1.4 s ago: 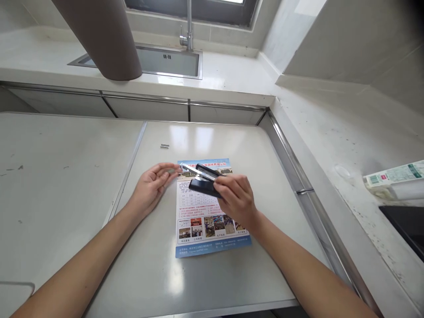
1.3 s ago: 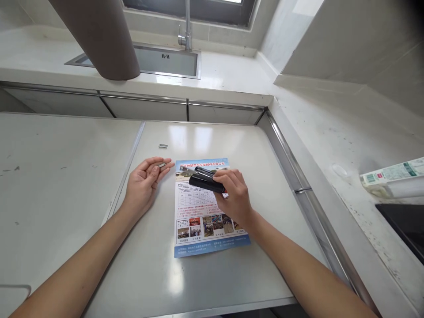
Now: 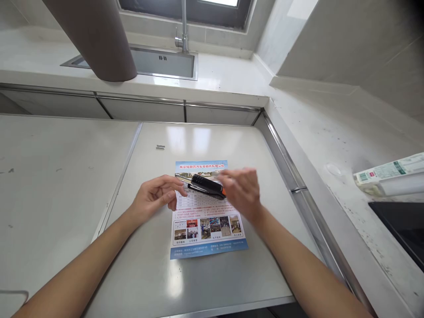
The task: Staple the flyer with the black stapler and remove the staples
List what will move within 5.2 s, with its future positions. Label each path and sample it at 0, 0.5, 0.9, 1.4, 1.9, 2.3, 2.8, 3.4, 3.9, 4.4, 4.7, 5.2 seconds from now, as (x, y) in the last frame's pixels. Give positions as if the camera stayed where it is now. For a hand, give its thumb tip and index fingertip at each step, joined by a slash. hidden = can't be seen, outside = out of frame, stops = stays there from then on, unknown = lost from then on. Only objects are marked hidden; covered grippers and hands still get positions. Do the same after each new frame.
pair of staple strips: (160, 147) (160, 147) (160, 147) (160, 147) (165, 150) (166, 168) (180, 175) hidden hidden hidden hidden hidden
left hand: (176, 194)/(184, 186) (169, 179)/(170, 179) (162, 170)/(163, 172) (161, 173)/(162, 165) (163, 159)/(167, 152) (164, 172)/(168, 170) (175, 177)/(179, 174) (179, 178)/(186, 175) (184, 181)/(189, 180) (185, 180)/(188, 180) (185, 181)/(190, 179) (180, 183)/(188, 182)
right hand: (223, 181)/(219, 184) (244, 160)/(242, 161) (241, 162)/(238, 163) (223, 175)/(217, 174) (218, 179)/(213, 184) stops

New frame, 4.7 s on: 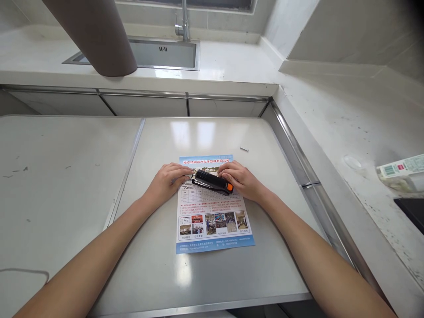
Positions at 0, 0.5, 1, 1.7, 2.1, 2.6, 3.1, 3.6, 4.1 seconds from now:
black stapler: (213, 182) (212, 182) (212, 185) (219, 172) (245, 155) (239, 164) (231, 164) stops
blue and white printed flyer: (212, 203) (212, 203) (214, 204) (215, 205) (204, 211) stops
left hand: (189, 176)/(194, 174) (183, 178)/(191, 177) (185, 189)/(186, 184) (186, 174)/(185, 165) (185, 179)/(190, 171) (180, 175)/(184, 165) (183, 178)/(188, 167) stops
right hand: (223, 174)/(218, 181) (224, 175)/(217, 178) (214, 191)/(208, 184) (218, 177)/(219, 168) (244, 157)/(246, 152) (234, 168)/(234, 160) (233, 166)/(222, 158) stops

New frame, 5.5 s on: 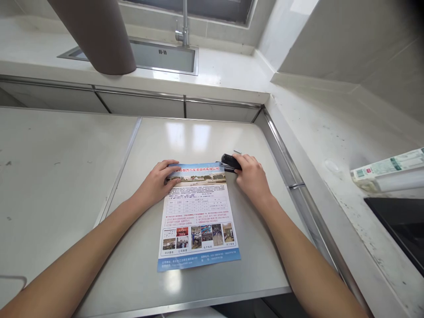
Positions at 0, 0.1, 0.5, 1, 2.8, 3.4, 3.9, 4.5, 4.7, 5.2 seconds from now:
black stapler: (232, 163) (237, 161) (209, 176) (226, 182) (157, 187) (157, 187) (157, 187) (182, 187) (204, 186) (204, 183)
blue and white printed flyer: (197, 212) (199, 212) (199, 213) (226, 204) (159, 210) (159, 210) (159, 210) (182, 209) (201, 208) (204, 204)
left hand: (180, 178)/(183, 171) (180, 178)/(182, 171) (173, 170)/(182, 168) (166, 168)/(177, 166) (122, 158)/(130, 151) (125, 161)/(132, 155) (125, 162)/(132, 155) (126, 164)/(132, 156) (130, 163)/(137, 155) (177, 185)/(185, 178)
right hand: (241, 170)/(231, 157) (247, 168)/(239, 156) (219, 183)/(212, 170) (232, 193)/(229, 187) (154, 162)/(153, 150) (224, 156)/(229, 166) (182, 177)/(184, 173) (187, 197)/(189, 194) (205, 196)/(208, 192) (209, 189)/(205, 180)

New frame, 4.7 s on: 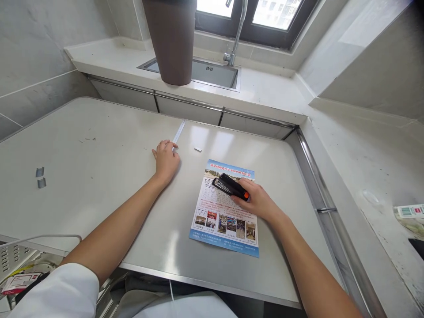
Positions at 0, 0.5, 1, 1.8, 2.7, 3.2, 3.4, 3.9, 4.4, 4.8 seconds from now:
black stapler: (231, 187) (231, 185) (232, 185) (232, 186) (242, 184) (235, 192) (235, 191) (231, 188) (236, 192) (236, 192)
thin staple strip: (198, 149) (198, 149) (198, 149) (198, 149) (198, 149) (198, 149) (198, 149) (198, 149) (198, 154) (198, 159)
pair of staple strips: hidden hidden hidden hidden hidden (216, 170) (219, 173) (226, 172) (267, 170) (268, 166)
left hand: (174, 154)/(180, 149) (210, 180)/(216, 177) (212, 187)/(216, 180) (217, 185)/(218, 178) (208, 160)/(207, 163) (219, 172)/(218, 167) (222, 177)/(222, 171) (212, 168)/(215, 160) (198, 159)/(202, 153) (196, 159)/(199, 160)
right hand: (233, 196)/(237, 193) (238, 190)/(235, 181) (243, 188)/(251, 188) (234, 189)/(233, 182) (243, 187)/(244, 179) (237, 198)/(238, 188) (236, 192)/(234, 180) (235, 189)/(230, 173) (269, 173)/(267, 169) (269, 170)/(267, 165)

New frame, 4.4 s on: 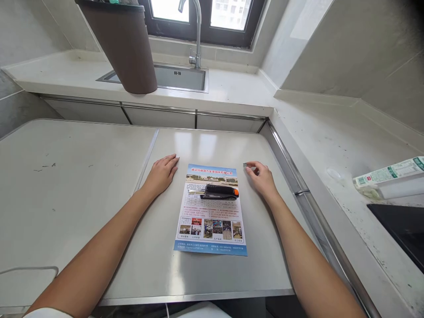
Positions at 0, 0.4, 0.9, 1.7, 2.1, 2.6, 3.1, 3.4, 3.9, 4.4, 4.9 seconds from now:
black stapler: (220, 193) (220, 193) (219, 193) (217, 192) (217, 198) (221, 183) (248, 170) (246, 176) (235, 175) stops
thin staple strip: (176, 162) (177, 166) (198, 192) hidden hidden hidden hidden hidden hidden hidden hidden
left hand: (176, 167)/(180, 160) (175, 167)/(178, 167) (195, 193)/(197, 193) (195, 197)/(199, 196) (201, 201)/(201, 196) (198, 183)/(200, 174) (191, 181)/(195, 171) (191, 181)/(195, 170) (192, 183)/(197, 173) stops
right hand: (248, 168)/(246, 164) (246, 166)/(244, 161) (220, 197)/(214, 183) (217, 197)/(211, 184) (216, 201)/(212, 192) (224, 184)/(223, 175) (248, 172)/(246, 164) (242, 178)/(240, 169) (237, 176)/(228, 168) stops

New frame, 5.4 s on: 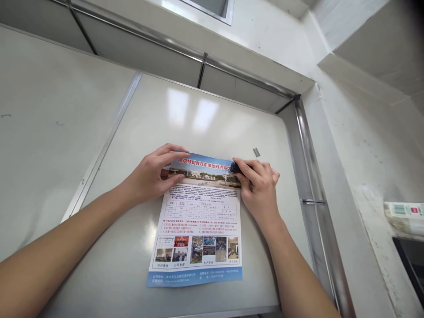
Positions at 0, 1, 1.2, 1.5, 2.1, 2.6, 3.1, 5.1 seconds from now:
black stapler: (236, 168) (236, 167) (236, 167) (235, 167) (236, 166) (235, 167) (255, 164) (228, 218)
blue and white printed flyer: (201, 215) (200, 215) (200, 216) (200, 215) (200, 215) (200, 217) (201, 219) (219, 245)
left hand: (184, 174)/(192, 159) (186, 174)/(191, 159) (185, 175)/(191, 159) (185, 174)/(191, 159) (185, 175)/(191, 159) (183, 173)/(191, 159) (182, 172)/(191, 161) (163, 169)/(182, 162)
right hand: (243, 173)/(232, 159) (244, 173)/(231, 158) (243, 173)/(231, 159) (243, 173)/(231, 159) (243, 173)/(231, 159) (246, 177)/(231, 160) (262, 172)/(260, 152) (234, 210)/(244, 191)

